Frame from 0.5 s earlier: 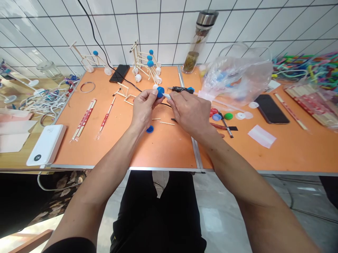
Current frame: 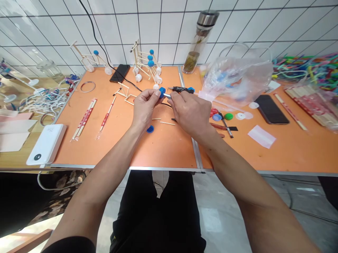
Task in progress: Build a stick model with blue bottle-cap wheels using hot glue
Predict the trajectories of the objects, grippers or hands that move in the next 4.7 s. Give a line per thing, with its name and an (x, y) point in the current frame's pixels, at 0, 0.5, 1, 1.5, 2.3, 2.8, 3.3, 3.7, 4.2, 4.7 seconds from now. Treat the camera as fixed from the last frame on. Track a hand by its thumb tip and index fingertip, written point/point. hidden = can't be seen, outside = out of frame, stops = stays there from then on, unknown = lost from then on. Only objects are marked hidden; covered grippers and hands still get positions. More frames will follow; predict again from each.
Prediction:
blue bottle cap: (162, 92) (164, 91) (164, 93) (164, 92) (165, 91) (162, 96) (165, 91) (164, 95) (164, 94) (154, 88)
purple thread snips: (169, 97) (176, 105) (174, 102) (174, 105) (174, 104) (166, 101) (174, 103) (168, 101) (176, 109) (166, 136)
left hand: (165, 86)/(158, 95) (167, 90)/(159, 95) (166, 92)/(160, 97) (166, 91)/(160, 95) (165, 93)/(162, 96) (166, 94)/(160, 100) (165, 94)/(162, 96) (166, 92)/(159, 99) (165, 90)/(159, 96) (150, 84)/(150, 88)
right hand: (169, 99)/(171, 99) (165, 94)/(165, 106) (167, 98)/(168, 106) (168, 95)/(166, 105) (168, 98)/(168, 106) (172, 103)/(170, 107) (169, 97)/(168, 107) (171, 102)/(170, 106) (167, 98)/(169, 111) (165, 127)/(169, 131)

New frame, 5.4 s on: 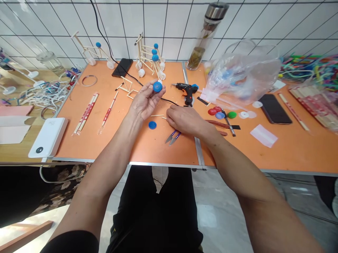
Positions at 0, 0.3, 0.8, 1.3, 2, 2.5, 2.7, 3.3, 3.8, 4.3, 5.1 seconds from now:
blue bottle cap: (157, 87) (157, 87) (158, 88) (166, 89) (168, 93) (168, 92) (168, 92) (170, 92) (172, 92) (171, 93) (168, 93)
short wooden stick: (165, 119) (172, 106) (172, 102) (174, 95) (175, 95) (175, 96) (175, 96) (177, 94) hidden hidden hidden
left hand: (155, 81)/(155, 81) (156, 83)/(156, 80) (155, 88)/(158, 79) (165, 90)/(166, 79) (169, 84)/(169, 93) (166, 86)/(166, 91) (167, 86)/(166, 90) (171, 86)/(170, 90) (176, 91)/(173, 90) (175, 94)/(174, 94) (171, 94)/(170, 93)
right hand: (169, 115)/(170, 119) (170, 107)/(171, 105) (167, 100)/(174, 101) (169, 95)/(170, 97) (170, 93)/(169, 97) (175, 98)/(171, 100) (173, 97)/(171, 99) (175, 96)/(174, 101) (175, 98)/(173, 102) (171, 100)/(172, 104) (175, 102)/(171, 102)

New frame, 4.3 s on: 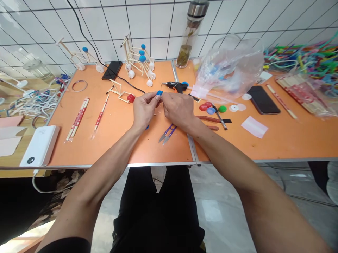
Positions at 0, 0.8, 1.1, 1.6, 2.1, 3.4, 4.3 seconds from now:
right hand: (161, 100)/(162, 103) (166, 101)/(162, 102) (164, 99)/(161, 102) (161, 99)/(160, 103) (161, 98)/(161, 103) (165, 93)/(161, 99) (160, 88)/(164, 101)

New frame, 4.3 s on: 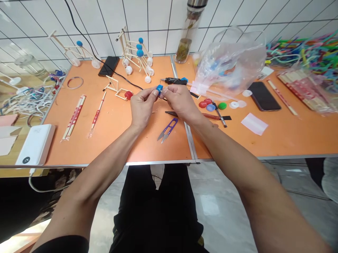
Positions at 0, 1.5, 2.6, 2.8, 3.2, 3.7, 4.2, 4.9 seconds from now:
left hand: (162, 87)/(160, 89) (162, 88)/(164, 88) (158, 85)/(158, 89) (157, 83)/(158, 89) (157, 77)/(163, 89) (152, 78)/(159, 86) (152, 81)/(160, 85) (154, 85)/(160, 87)
right hand: (158, 84)/(163, 97) (157, 85)/(165, 97) (160, 87)/(163, 91) (160, 86)/(164, 89) (162, 86)/(165, 90) (159, 87)/(161, 92) (161, 90)/(160, 98) (160, 89)/(162, 96)

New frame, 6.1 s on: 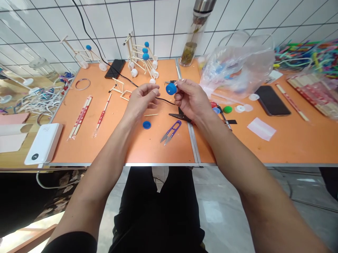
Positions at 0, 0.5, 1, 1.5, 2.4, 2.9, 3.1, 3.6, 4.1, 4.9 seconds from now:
blue bottle cap: (171, 89) (166, 100) (166, 105) (167, 109) hidden hidden hidden hidden (168, 107) (168, 107)
blue bottle cap: (147, 125) (148, 124) (145, 104) (150, 91) (152, 91) (161, 93) (162, 94) (144, 89) stops
purple thread snips: (171, 132) (171, 132) (171, 132) (171, 132) (171, 132) (171, 132) (171, 132) (171, 132) (171, 132) (175, 126)
short wooden stick: (169, 90) (171, 91) (168, 95) (166, 99) (164, 93) (162, 101) (162, 103) (161, 109) stops
left hand: (160, 89)/(158, 89) (147, 128)/(149, 126) (149, 101)/(140, 97) (148, 86)/(146, 87) (148, 89)/(150, 88) (162, 95)/(156, 94) (164, 97)/(158, 96) (144, 87)/(143, 82) (140, 86)/(142, 80) (140, 85)/(144, 82)
right hand: (171, 76)/(177, 88) (163, 87)/(173, 93) (160, 91)/(169, 96) (157, 96)/(163, 100) (160, 94)/(161, 93) (163, 97)/(163, 97) (163, 98)/(163, 98) (162, 107)/(162, 109) (175, 116)/(171, 119) (174, 127)/(178, 129)

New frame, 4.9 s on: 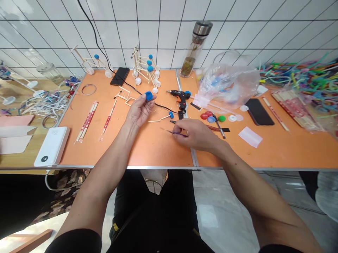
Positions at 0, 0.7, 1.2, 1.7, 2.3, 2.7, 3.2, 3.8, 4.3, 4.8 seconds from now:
blue bottle cap: (149, 96) (153, 99) (155, 99) (155, 99) (157, 100) stops
purple thread snips: (177, 133) (171, 102) (164, 102) stops
left hand: (145, 94)/(149, 91) (149, 97)/(153, 97) (151, 97)/(155, 98) (151, 96)/(154, 98) (154, 98)/(157, 97) stops
right hand: (176, 133)/(180, 135) (164, 102)/(163, 104) (164, 107)/(163, 97) (164, 108)/(165, 101) (168, 108)/(167, 107) stops

